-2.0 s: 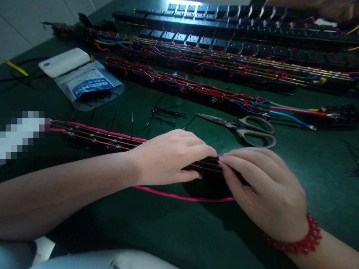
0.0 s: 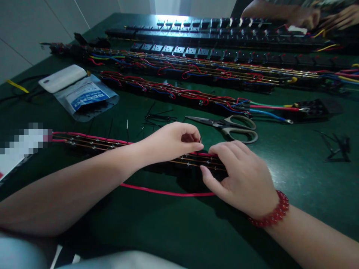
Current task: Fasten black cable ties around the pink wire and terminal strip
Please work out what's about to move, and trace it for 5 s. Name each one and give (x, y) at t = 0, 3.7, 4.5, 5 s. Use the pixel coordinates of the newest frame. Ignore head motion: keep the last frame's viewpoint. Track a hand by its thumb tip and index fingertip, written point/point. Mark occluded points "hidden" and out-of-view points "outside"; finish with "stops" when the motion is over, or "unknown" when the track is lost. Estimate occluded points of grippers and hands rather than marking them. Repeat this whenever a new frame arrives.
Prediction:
black cable tie: hidden (151, 107) (178, 114) (213, 128)
left hand: (205, 147)/(199, 149) (169, 153)/(179, 153) (171, 156)/(182, 153) (171, 158)/(182, 153)
right hand: (202, 165)/(209, 157) (196, 136)/(210, 135) (189, 120)/(193, 123) (230, 136)/(235, 136)

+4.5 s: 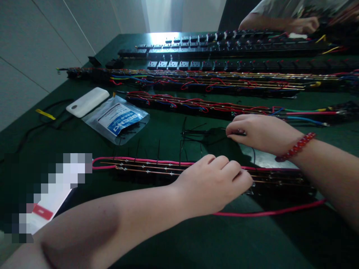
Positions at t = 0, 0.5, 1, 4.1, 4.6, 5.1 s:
black terminal strip with pink wire: (208, 176) (210, 178) (214, 178) (216, 177) (215, 177) (211, 175)
black cable tie: (220, 131) (284, 149) (271, 155) hidden hidden (271, 157)
right hand: (228, 135)/(230, 137) (292, 153)/(287, 150) (275, 155)/(268, 157) unknown

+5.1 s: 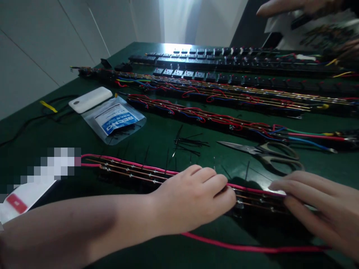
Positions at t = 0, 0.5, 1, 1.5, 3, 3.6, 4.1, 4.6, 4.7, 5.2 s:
black terminal strip with pink wire: (196, 188) (189, 190) stops
black cable tie: (261, 178) (278, 184) (306, 196) (318, 208) (271, 187) (275, 189) (272, 188) (271, 187) (270, 183) (276, 190)
left hand: (221, 196)/(228, 190) (214, 197)/(227, 192) stops
right hand: (283, 197)/(268, 190) (298, 196)/(278, 188) (321, 202)/(305, 196) (346, 213)/(335, 208) (285, 207)/(287, 210) (287, 213)/(296, 218) (293, 226)/(295, 228) (289, 218)/(297, 220) (286, 210)/(288, 210) (285, 202)/(281, 200)

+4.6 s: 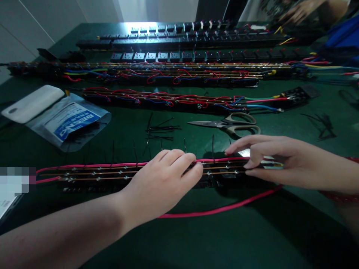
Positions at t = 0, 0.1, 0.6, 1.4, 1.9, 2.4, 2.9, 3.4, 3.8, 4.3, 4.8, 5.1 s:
black cable tie: (233, 151) (232, 148) (237, 153) (238, 154) (239, 155) (239, 155) (236, 155) (234, 155) (237, 155) (240, 154) stops
right hand: (247, 173)/(254, 173) (245, 167)/(247, 166) (242, 160)/(242, 160) (241, 156)/(240, 146) (243, 159)/(240, 149) (242, 160)/(239, 152) (240, 158)/(239, 154) (237, 159)/(235, 155) (239, 159)/(243, 159) (242, 156)/(247, 157) (242, 152)/(245, 154) (243, 152)/(240, 152)

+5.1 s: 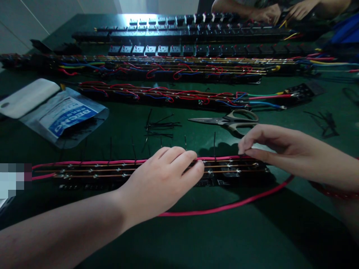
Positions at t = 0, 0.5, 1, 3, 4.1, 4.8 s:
scissors with gray-green handles: (224, 122) (224, 122) (224, 122) (226, 118) (278, 158) hidden
black terminal strip with pink wire: (163, 173) (163, 173) (163, 173) (174, 171) (164, 172) (162, 173)
black cable tie: (243, 152) (243, 151) (243, 148) (242, 143) (242, 143) hidden
right hand: (246, 150)/(242, 150) (245, 150)/(242, 150) (245, 144)/(245, 144) (235, 126)/(233, 118) (282, 179)/(288, 165) unknown

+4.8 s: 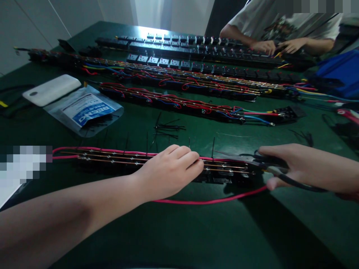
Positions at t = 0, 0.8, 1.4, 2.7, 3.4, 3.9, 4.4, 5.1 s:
scissors with gray-green handles: hidden (243, 160) (237, 158) (228, 153) (219, 152) (216, 154) (210, 150) (194, 150)
left hand: (192, 169)/(199, 163) (191, 169)/(197, 163) (196, 180)/(202, 169) (194, 183)/(203, 170) (197, 183)/(198, 170) (194, 182)/(198, 167) (195, 183)/(199, 168) (193, 180)/(200, 166)

